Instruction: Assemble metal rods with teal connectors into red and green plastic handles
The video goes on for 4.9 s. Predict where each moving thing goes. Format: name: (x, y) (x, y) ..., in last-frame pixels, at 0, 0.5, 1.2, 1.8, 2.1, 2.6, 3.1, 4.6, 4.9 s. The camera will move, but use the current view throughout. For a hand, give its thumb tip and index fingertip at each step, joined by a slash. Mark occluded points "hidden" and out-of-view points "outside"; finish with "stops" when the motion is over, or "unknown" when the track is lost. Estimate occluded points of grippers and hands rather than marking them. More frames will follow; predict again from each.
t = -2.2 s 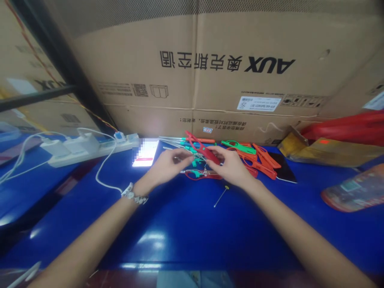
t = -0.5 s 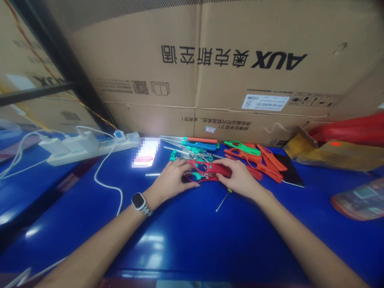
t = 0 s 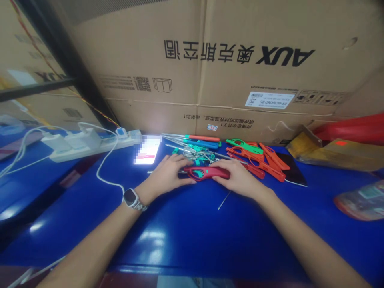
red plastic handle cover: (208, 172) (206, 174) (204, 174) (204, 174) (204, 176) (199, 176) (201, 164) (194, 167) (185, 179)
red handle base with metal rod: (203, 176) (202, 177) (201, 177) (201, 178) (201, 179) (197, 177) (199, 164) (192, 166) (182, 176)
left hand: (197, 182)/(194, 165) (194, 179)/(194, 172) (196, 181)/(194, 172) (199, 182)/(194, 175) (199, 183)/(194, 173) (193, 177)/(194, 172) (187, 158)/(180, 151) (188, 146)/(196, 154) (184, 144)/(191, 156)
right hand: (214, 177)/(207, 168) (211, 180)/(207, 170) (208, 178)/(205, 172) (209, 178)/(206, 173) (210, 182)/(210, 176) (201, 183)/(198, 179) (204, 172)/(201, 165) (193, 178)/(191, 166) (192, 173)/(194, 184)

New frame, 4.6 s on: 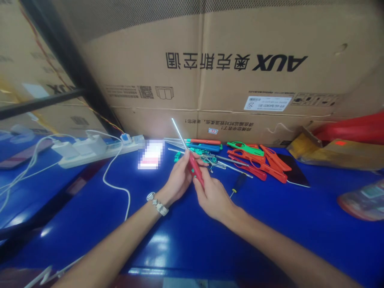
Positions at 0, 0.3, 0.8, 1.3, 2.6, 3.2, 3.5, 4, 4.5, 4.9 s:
red plastic handle cover: (197, 170) (188, 181) (185, 188) (186, 190) (193, 182) (202, 171) (201, 165) (178, 164) (180, 166) (183, 170)
red handle base with metal rod: (195, 169) (186, 179) (185, 184) (186, 185) (194, 180) (204, 171) (203, 163) (180, 163) (182, 165) (186, 169)
teal connector sleeve: hidden hidden hidden hidden hidden hidden hidden (199, 166) (209, 159) (220, 151)
left hand: (190, 150)/(199, 158) (187, 148)/(193, 160) (194, 156)/(196, 173) (197, 157)/(198, 172) (194, 157)/(196, 160) (196, 180)/(199, 167) (194, 175)/(199, 161) (185, 166)/(182, 166) (187, 168)/(184, 170) (190, 173)/(186, 174)
right hand: (195, 180)/(193, 169) (195, 176)/(197, 186) (191, 168)/(201, 170) (191, 170)/(204, 171) (198, 164)/(205, 161) (204, 158)/(207, 160) (192, 166)/(197, 166) (194, 168)/(196, 166) (215, 150)/(214, 153) (222, 145)/(217, 147)

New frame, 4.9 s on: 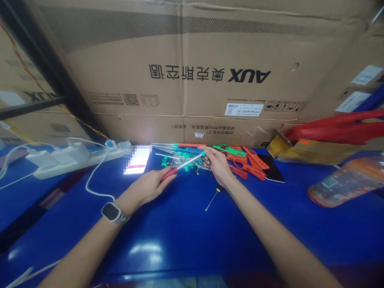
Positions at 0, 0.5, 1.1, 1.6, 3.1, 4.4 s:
red handle base with metal rod: (172, 173) (171, 173) (174, 173) (174, 173) (179, 169) (176, 170)
right hand: (204, 148)/(201, 150) (203, 151)/(205, 153) (202, 153)/(203, 153) (200, 150)/(197, 151) (204, 148)/(202, 156) (208, 146)/(210, 158)

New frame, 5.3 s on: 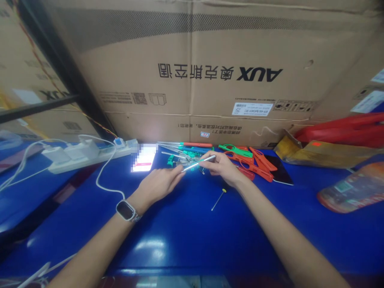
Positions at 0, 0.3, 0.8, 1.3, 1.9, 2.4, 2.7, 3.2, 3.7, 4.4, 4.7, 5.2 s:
red plastic handle cover: hidden (178, 173) (177, 176) (179, 171) (182, 173) (177, 173) (189, 180) (192, 183) (188, 183) (183, 182) (188, 181) (187, 180)
red handle base with metal rod: (182, 170) (180, 173) (178, 175) (181, 171) (184, 173) (179, 173) (191, 180) (194, 184) (190, 184) (186, 185) (190, 184) (189, 182)
teal connector sleeve: (201, 162) (186, 168) (179, 173) (192, 163) (195, 164) (185, 166) (199, 177) (199, 183) (200, 182) (201, 180) hidden hidden
black and yellow screwdriver: (223, 191) (223, 191) (223, 191) (223, 191) (223, 191) (223, 191) (220, 196) (208, 179) (196, 178) (218, 168) (214, 169) (214, 168)
left hand: (183, 175)/(179, 176) (184, 178)/(179, 173) (184, 181)/(182, 173) (177, 178)/(172, 172) (177, 180)/(177, 178) (187, 177)/(180, 173) (197, 186)/(191, 179) (194, 185)/(196, 175) (197, 175)/(197, 178) (181, 186)/(182, 182) (186, 175)/(182, 184) (176, 183)/(175, 174)
right hand: (199, 163)/(202, 163) (187, 171)/(187, 167) (178, 177)/(183, 176) (191, 159)/(196, 164) (194, 160)/(201, 166) (208, 178)/(204, 173) (222, 202)/(215, 201) (200, 178)/(199, 178) (201, 178)/(188, 165) (209, 164)/(209, 164) (205, 164)/(206, 166) (204, 160)/(210, 165)

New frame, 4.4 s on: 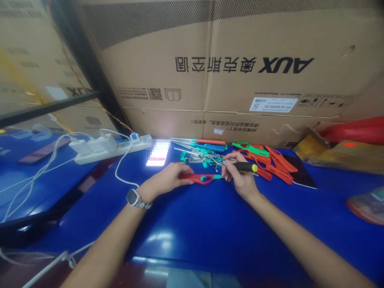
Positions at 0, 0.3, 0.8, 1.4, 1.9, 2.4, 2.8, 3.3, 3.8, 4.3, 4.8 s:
red plastic handle cover: (197, 178) (202, 178) (200, 176) (204, 176) (205, 178) stops
teal connector sleeve: (217, 177) hidden hidden hidden hidden (228, 183) (228, 181) (227, 178) hidden hidden hidden
black and yellow screwdriver: (235, 166) (230, 168) (229, 166) (211, 151) (215, 150) (205, 144) (199, 143) (213, 147) (225, 160) stops
left hand: (195, 182)/(195, 178) (200, 171)/(196, 180) (190, 178)/(188, 169) (198, 178)/(198, 175) (200, 178)/(194, 174) (198, 182)/(197, 175) (191, 169)/(190, 168) (191, 163)/(189, 159) (197, 174)/(197, 168) (199, 172)/(198, 173) (198, 171)/(196, 173)
right hand: (226, 161)/(225, 161) (222, 161)/(221, 163) (221, 156)/(225, 162) (202, 144)/(207, 150) (206, 143)/(212, 149) (198, 140)/(204, 145) (195, 140)/(199, 146) (204, 140)/(212, 147) (215, 152)/(221, 160) stops

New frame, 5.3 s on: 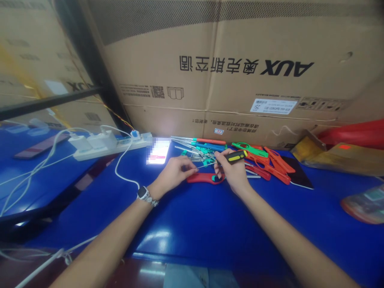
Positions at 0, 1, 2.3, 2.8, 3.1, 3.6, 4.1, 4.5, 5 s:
black and yellow screwdriver: (226, 159) (199, 148) (196, 150) (190, 152) (191, 152) (193, 154) stops
left hand: (198, 170)/(196, 173) (193, 179)/(196, 171) (196, 166)/(195, 168) (197, 168)/(192, 166) (196, 166)/(194, 167) (195, 181)/(194, 168) (194, 180)/(195, 176) stops
right hand: (214, 152)/(220, 159) (187, 141)/(194, 155) (184, 151)/(190, 154) (190, 157)/(192, 152) (187, 158)/(186, 151) (187, 160)/(189, 152) (184, 157)/(191, 152) (184, 156)/(194, 153) (185, 158)/(194, 154)

